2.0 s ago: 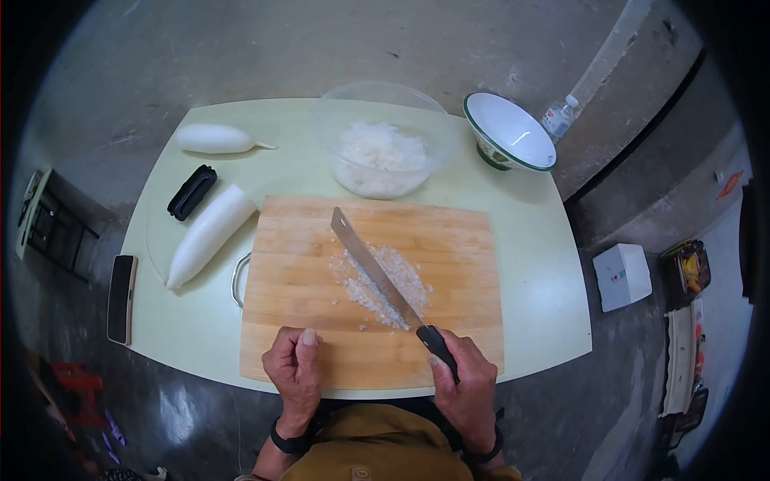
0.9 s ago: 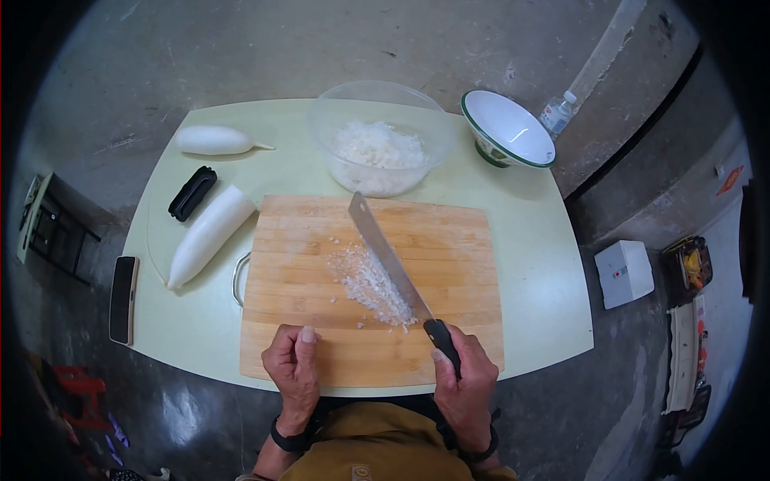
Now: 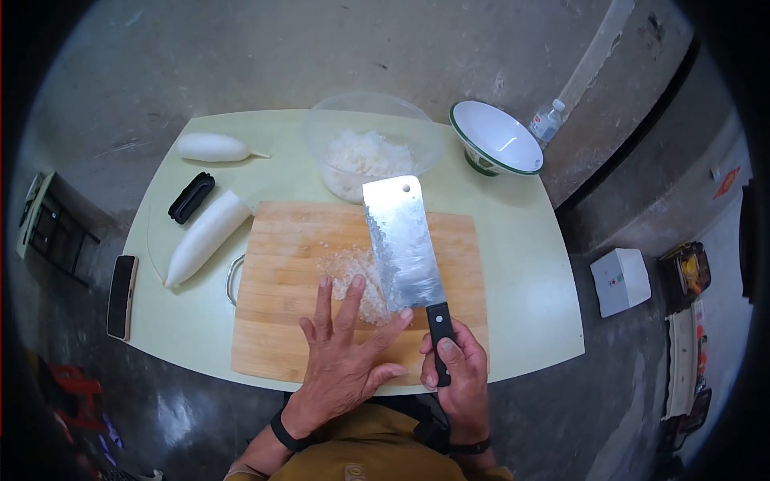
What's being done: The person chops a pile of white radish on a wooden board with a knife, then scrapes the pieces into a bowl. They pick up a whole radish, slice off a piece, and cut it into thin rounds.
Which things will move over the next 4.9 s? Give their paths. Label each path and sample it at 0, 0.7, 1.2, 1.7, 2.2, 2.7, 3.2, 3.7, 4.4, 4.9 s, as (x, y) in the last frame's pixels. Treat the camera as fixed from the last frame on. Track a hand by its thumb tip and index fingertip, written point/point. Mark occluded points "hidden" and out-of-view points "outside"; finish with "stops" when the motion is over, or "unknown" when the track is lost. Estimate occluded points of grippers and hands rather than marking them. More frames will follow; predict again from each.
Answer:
steel cleaver with black handle: (410, 265) (417, 279) (422, 314) (436, 298) (384, 305) (399, 301) (430, 324) (450, 281) (384, 261) (356, 220)
left hand: (404, 363)/(398, 315) (422, 355)/(416, 306) (404, 323)/(388, 273) (374, 308)/(341, 267) (418, 374)/(415, 309) (428, 346)/(422, 290) (395, 315)/(369, 273) (360, 319)/(330, 277) (358, 346)/(325, 292) (338, 338)/(311, 298)
right hand: (446, 338)/(433, 317) (456, 352)/(441, 332) (466, 383)/(455, 362) (472, 377)/(476, 351) (455, 359)/(430, 337) (464, 353)/(443, 339) (492, 365)/(481, 350) (494, 342)/(496, 315) (448, 312)/(437, 281) (423, 257)/(407, 228)

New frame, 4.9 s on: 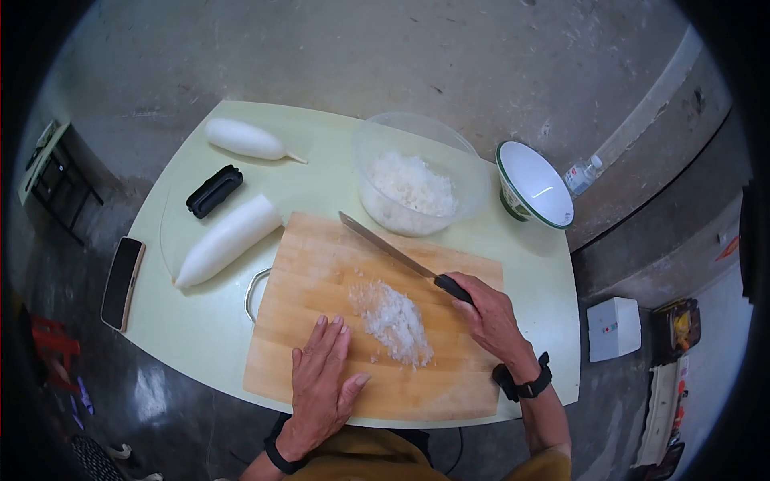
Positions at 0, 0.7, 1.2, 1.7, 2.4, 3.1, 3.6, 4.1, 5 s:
steel cleaver with black handle: (399, 256) (403, 260) (408, 295) (350, 321) (418, 335) (436, 333) (442, 361) (425, 338) (426, 322)
left hand: (369, 376)/(346, 332) (343, 388)/(338, 360) (327, 390)/(328, 366) (300, 394)/(310, 370) (297, 391)/(308, 368) (302, 389)/(312, 366) (297, 386)/(307, 364) (303, 385)/(309, 363) (306, 388)/(311, 364)
right hand: (460, 303)/(451, 274) (470, 293)/(456, 269) (482, 319)/(468, 296) (390, 396)/(393, 364) (430, 410)/(438, 383) (479, 402)/(481, 373) (508, 377)/(503, 362) (492, 321)/(481, 309) (493, 316)/(483, 302)

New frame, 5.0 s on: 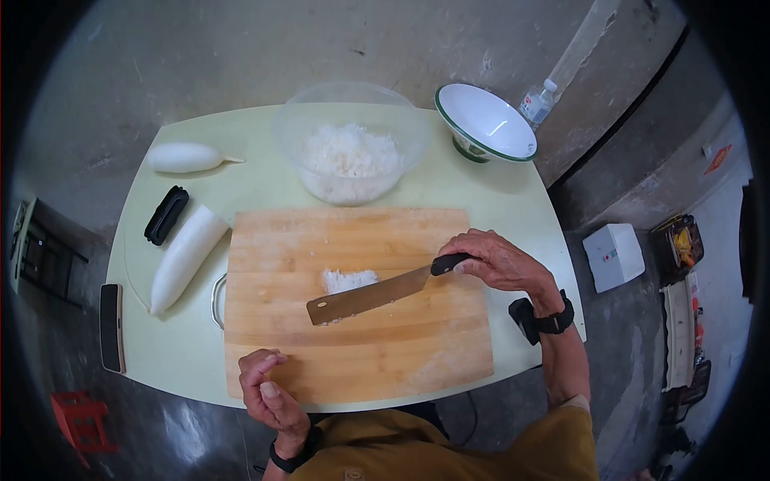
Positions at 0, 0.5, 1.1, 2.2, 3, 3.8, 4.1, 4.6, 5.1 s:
steel cleaver with black handle: (387, 291) (438, 257) (481, 304) (382, 292) (390, 261) (385, 255) (384, 274) (362, 241) (369, 265)
left hand: (266, 385)/(272, 359) (268, 383)/(275, 358) (268, 382)/(278, 361) (317, 354)/(308, 328) (359, 357)/(332, 313) (320, 363)/(304, 333) (307, 355)/(297, 325) (294, 357)/(288, 333) (281, 364)/(280, 339)
right hand: (461, 270)/(445, 257) (495, 317)/(488, 301) (478, 374)/(493, 350) (427, 359)/(427, 320) (451, 315)/(441, 278) (458, 281)/(439, 257) (463, 289)/(439, 267) (443, 244)/(418, 227) (450, 247)/(423, 240)

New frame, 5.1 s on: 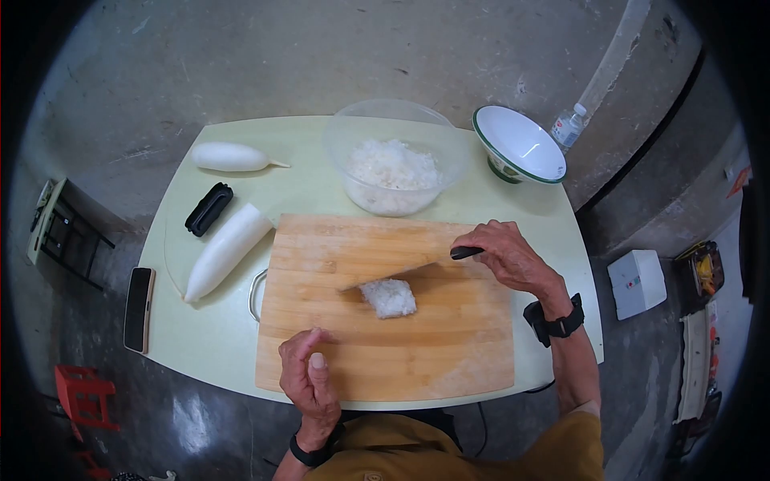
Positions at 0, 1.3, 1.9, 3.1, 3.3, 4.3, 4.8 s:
steel cleaver with black handle: (407, 272) (425, 299) (421, 307) (418, 315) (409, 319) (456, 120) (481, 170)
small pile of minced white radish: (390, 298) (390, 298) (390, 298) (400, 303) (397, 304) (435, 100) hidden
left hand: (317, 354)/(317, 332) (295, 348)/(304, 329) (320, 340)/(318, 320) (426, 323)/(376, 278) (427, 320)/(372, 276) (367, 344)/(331, 298) (370, 344)/(335, 298)
right hand: (482, 260)/(458, 252) (455, 378)/(456, 348) (458, 377)/(453, 351) (450, 376)/(465, 342) (435, 384)/(450, 349) (496, 186)/(500, 147) (525, 253)/(537, 211)

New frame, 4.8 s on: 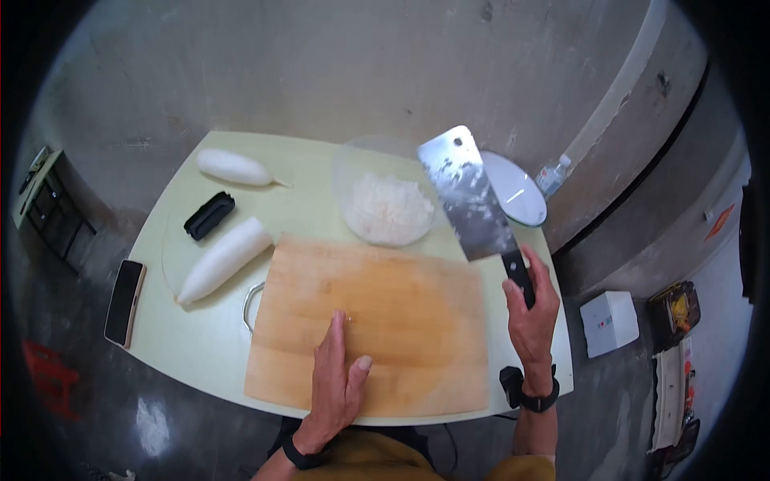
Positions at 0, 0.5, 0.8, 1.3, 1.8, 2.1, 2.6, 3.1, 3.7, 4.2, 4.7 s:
steel cleaver with black handle: (475, 213) (431, 299) (393, 330) (409, 325) (419, 346) (440, 370) (382, 387) (383, 382) (463, 254) (464, 227) (503, 228)
left hand: (366, 358)/(334, 315) (340, 366)/(321, 314) (326, 373)/(308, 317) (316, 377)/(298, 322) (314, 382)/(298, 331) (336, 377)/(321, 331) (373, 389)/(344, 342) (367, 387)/(327, 323) (447, 301)/(453, 234) (462, 247)/(457, 204) (431, 209)/(401, 172)
right hand: (507, 286)/(520, 251) (469, 347)/(469, 320) (449, 368)/(433, 344) (461, 370)/(451, 344) (455, 400)/(461, 374) (453, 424)/(462, 403) (407, 442)/(420, 415) (418, 435)/(420, 409) (499, 311)/(495, 282) (501, 280)/(496, 257) (535, 292)/(534, 266)

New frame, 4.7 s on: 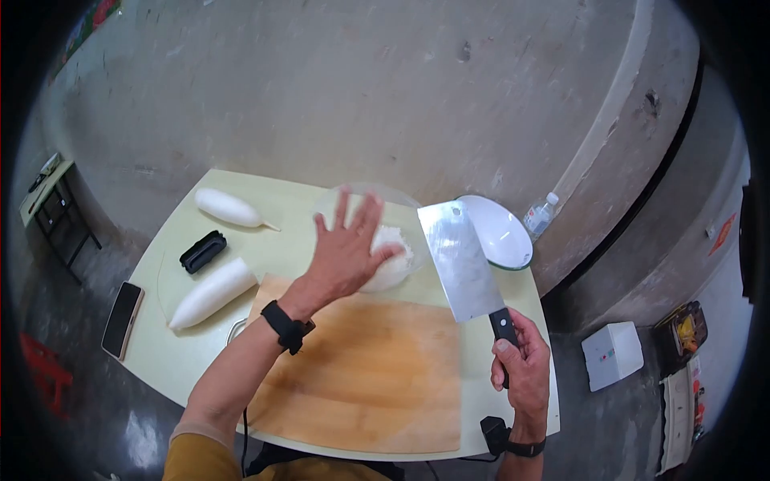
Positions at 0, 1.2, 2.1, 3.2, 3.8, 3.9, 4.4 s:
steel cleaver with black handle: (467, 277) (324, 402) (373, 390) (444, 398) (408, 385) (425, 378) (386, 397)
left hand: (397, 259)/(374, 221) (240, 382)/(235, 347) (240, 396)/(241, 358) (314, 405)/(311, 367) stops
right hand: (497, 340)/(501, 313) (371, 452)/(373, 421) (400, 448)/(408, 418) (452, 449)/(464, 430) (421, 440)/(434, 418) (432, 433)/(445, 411) (434, 435)/(436, 408)

